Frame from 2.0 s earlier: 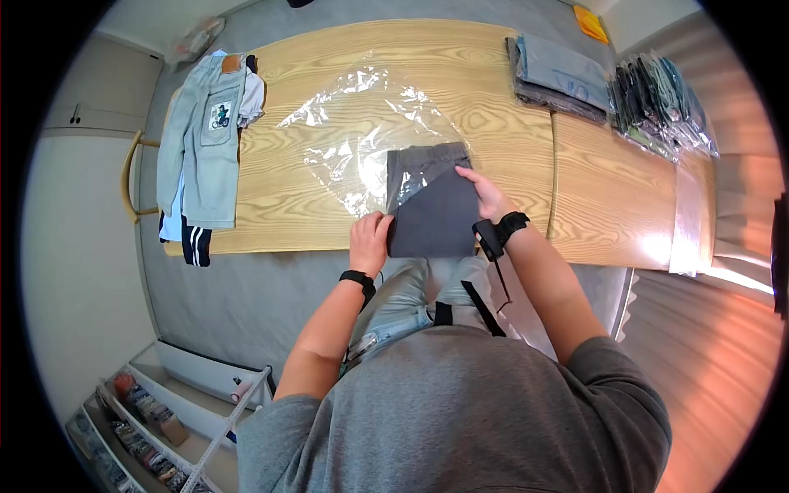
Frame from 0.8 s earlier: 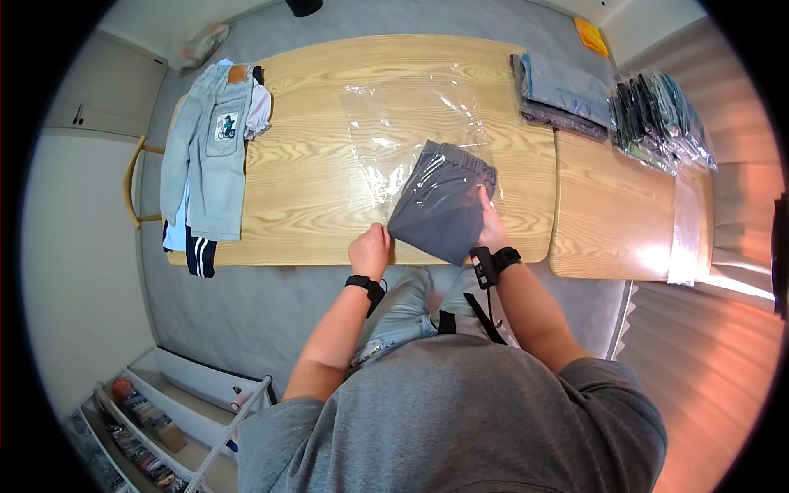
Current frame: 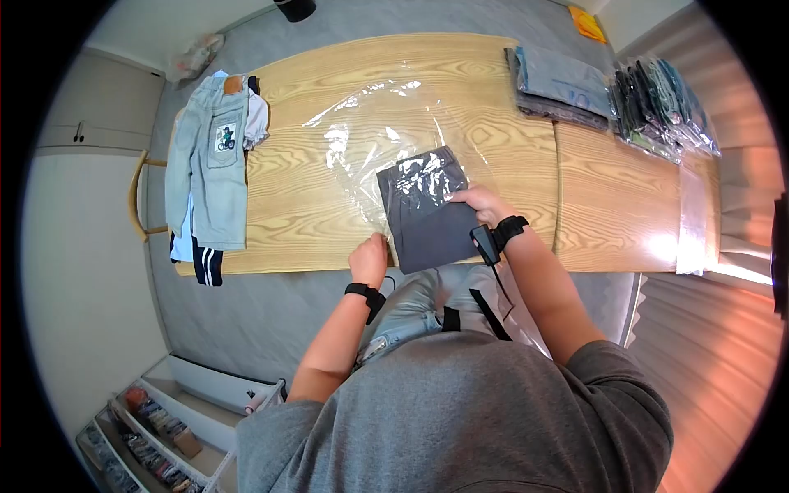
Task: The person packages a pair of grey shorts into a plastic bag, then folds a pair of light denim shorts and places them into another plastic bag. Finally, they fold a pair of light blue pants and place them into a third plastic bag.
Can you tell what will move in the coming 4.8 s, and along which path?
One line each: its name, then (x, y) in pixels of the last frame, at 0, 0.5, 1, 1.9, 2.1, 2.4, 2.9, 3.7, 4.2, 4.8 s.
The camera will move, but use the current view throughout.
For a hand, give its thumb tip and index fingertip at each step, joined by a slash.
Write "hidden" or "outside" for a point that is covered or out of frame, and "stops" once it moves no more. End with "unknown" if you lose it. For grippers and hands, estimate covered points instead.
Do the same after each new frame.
folded grey shorts: (428, 210) (420, 175) (420, 148) (371, 139) (371, 139) (371, 141) (398, 156) (409, 165) stops
clear plastic bag: (397, 150) (397, 147) (420, 160) (384, 167) (388, 170) (389, 177) (407, 184) (416, 189) stops
left hand: (383, 236)/(377, 242) (389, 236)/(382, 245) (413, 244)/(404, 254) (373, 266)/(368, 270) (333, 260)/(338, 271) (337, 189)/(339, 197) (370, 205)/(362, 201) (369, 207)/(364, 201) (370, 207)/(366, 204) (359, 234)/(369, 221)
right hand: (446, 191)/(442, 185) (438, 165)/(437, 163) (446, 151)/(436, 149) (388, 181)/(398, 174) (442, 270)/(429, 267) (433, 135)/(445, 135) (459, 171)/(464, 170) (472, 161)/(471, 169) (491, 196)/(474, 179) (476, 215)/(464, 197)

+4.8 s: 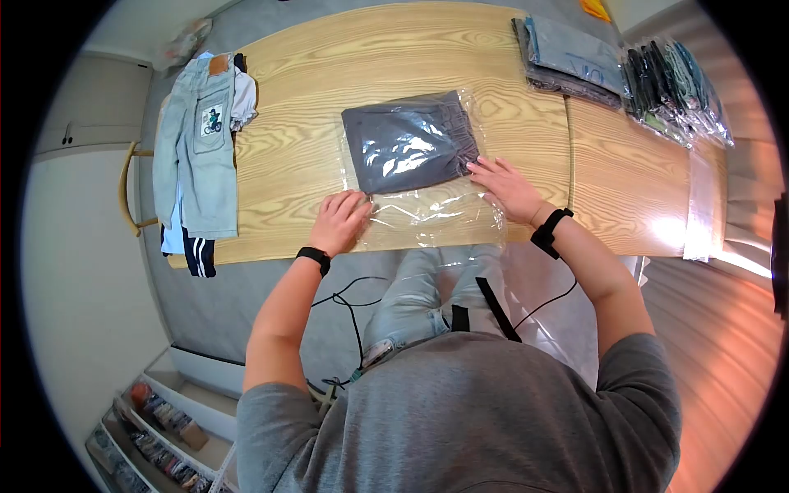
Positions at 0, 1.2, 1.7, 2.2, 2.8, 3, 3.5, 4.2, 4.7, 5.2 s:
folded grey shorts: (409, 142) (446, 134) (445, 171) (438, 166) (439, 159) (439, 159) (438, 159) (441, 158) (437, 158) (435, 158)
clear plastic bag: (418, 171) (452, 124) (447, 168) (443, 165) (440, 159) (439, 158) (438, 157) (441, 157) (438, 155) (435, 156)
left hand: (358, 216)/(369, 201) (347, 149)/(364, 161) (372, 181)/(382, 195) (371, 181)/(381, 194) (429, 184)/(426, 166) (441, 184)/(435, 143) (440, 183)/(433, 143) (438, 184)/(441, 152) stops
right hand: (486, 193)/(473, 174) (541, 133)/(526, 148) (522, 179)/(513, 193) (489, 184)/(495, 169) (441, 175)/(442, 145) (449, 174)/(442, 144) (447, 171)/(441, 142) (455, 172)/(451, 151) stops

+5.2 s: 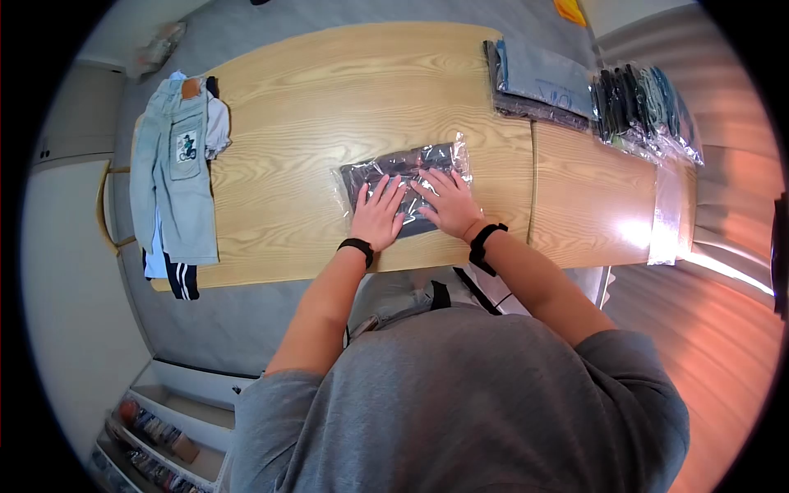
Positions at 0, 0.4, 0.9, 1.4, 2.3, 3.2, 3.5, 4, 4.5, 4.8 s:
folded grey shorts: (402, 190) (406, 196) (410, 200) (392, 197) (406, 206) (402, 209) (399, 202) (397, 198) (397, 201) (398, 207)
clear plastic bag: (402, 189) (406, 193) (411, 199) (392, 197) (405, 206) (400, 209) (397, 202) (396, 198) (394, 201) (395, 207)
left hand: (402, 212)/(402, 185) (383, 239)/(388, 218) (370, 236)/(376, 215) (320, 201)/(319, 179) (354, 211)/(347, 216) (399, 221)/(402, 188) (400, 216)/(397, 179) unknown
right hand: (422, 207)/(415, 181) (446, 230)/(440, 214) (461, 231)/(464, 198) (439, 202)/(446, 177) (454, 193)/(457, 191) (407, 212)/(409, 185) (404, 208)/(404, 177) (404, 206)/(402, 175) (403, 207)/(402, 175) (451, 199)/(472, 176)

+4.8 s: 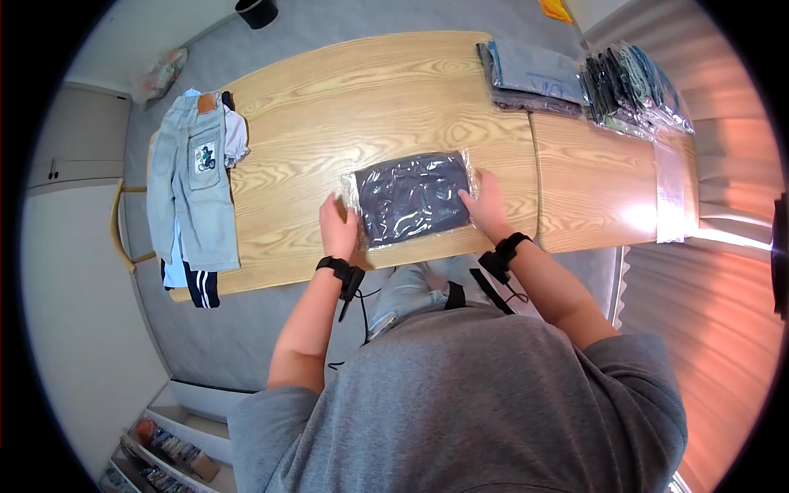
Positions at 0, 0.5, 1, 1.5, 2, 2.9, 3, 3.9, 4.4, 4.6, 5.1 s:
folded grey shorts: (413, 198) (418, 200) (513, 112) (543, 76) stops
clear plastic bag: (411, 198) (415, 200) (512, 111) (542, 76) stops
light denim shorts with pocket patch: (191, 180) (191, 180) (191, 180) (191, 180) (191, 180) (186, 188) (175, 192) (323, 209) (393, 233) (480, 266) (632, 371)
left hand: (353, 206)/(341, 188) (369, 223)/(362, 224) (458, 127)/(449, 124) (505, 74)/(496, 69) (434, 93)/(422, 87) (227, 229)/(221, 229) (206, 216)/(203, 217) (273, 162)/(251, 153) (417, 178)/(404, 173) (539, 259)/(530, 248) (662, 391)/(662, 381)
right hand: (462, 187)/(479, 165) (460, 194)/(460, 199) (563, 132)/(560, 118) (584, 106)/(586, 104) (574, 146)/(569, 143) (445, 181)/(441, 181) (414, 185)/(409, 186) (403, 221)/(417, 210) (467, 262)/(468, 262) (511, 296)/(509, 288) (634, 385)/(644, 370)

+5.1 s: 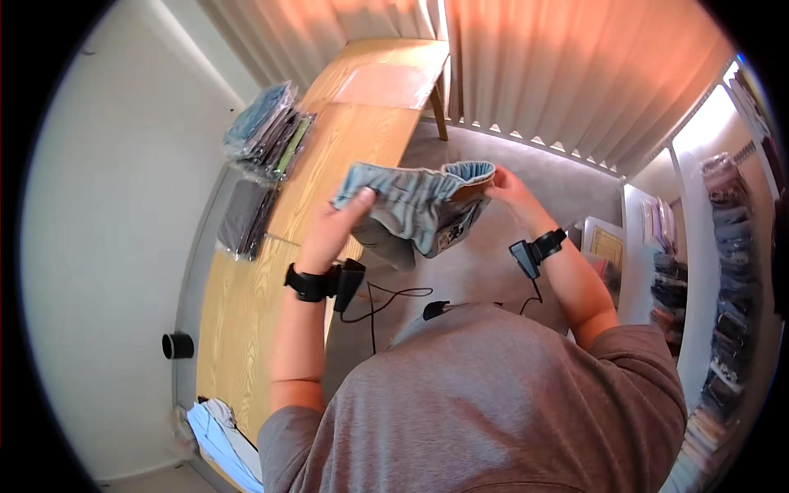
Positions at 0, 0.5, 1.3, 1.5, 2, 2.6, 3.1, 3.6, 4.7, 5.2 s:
light denim shorts with pocket patch: (413, 210) (440, 192) (420, 168) (421, 160) (431, 174) (405, 231) (310, 253) (274, 321) (265, 333) (266, 333)
left hand: (367, 191)/(375, 182) (360, 146)/(363, 146) (377, 123)/(363, 131) (418, 128)/(404, 121) (417, 151)/(415, 126) (383, 199)/(369, 186) (244, 239)/(233, 231) (225, 381)/(225, 377) (298, 353)/(288, 347) (298, 351)/(289, 347)
right hand: (484, 185)/(479, 162) (498, 131)/(492, 128) (450, 112)/(448, 120) (422, 122)/(419, 127) (423, 144)/(417, 129) (417, 206)/(407, 185) (404, 229)/(401, 223) (303, 232)/(307, 225) (283, 270)/(281, 261) (263, 269)/(265, 263)

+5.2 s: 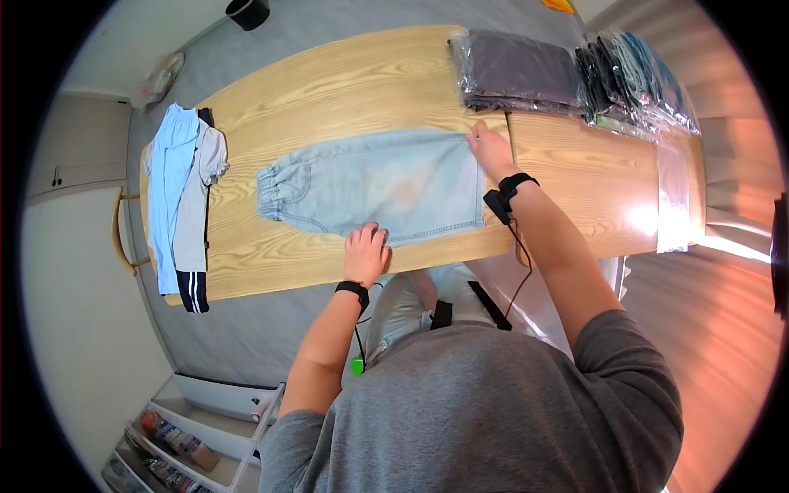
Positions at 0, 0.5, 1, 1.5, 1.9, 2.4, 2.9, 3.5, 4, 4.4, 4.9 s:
left hand: (385, 244)/(383, 230) (324, 153)/(320, 141) (314, 142)/(310, 142) (371, 221)/(370, 214) (381, 241)/(381, 231) (364, 237)/(371, 225) (366, 203)/(358, 208) (374, 194)/(360, 204) (374, 195)/(361, 205) (286, 193)/(263, 194) (293, 188)/(279, 197)
right hand: (467, 135)/(475, 134) (476, 141)/(481, 132) (475, 140)/(481, 137) (454, 204)/(454, 190) (421, 244)/(411, 228) (440, 229)/(436, 221) (479, 202)/(484, 192) (477, 194)/(493, 187) (480, 195)/(492, 191) stops

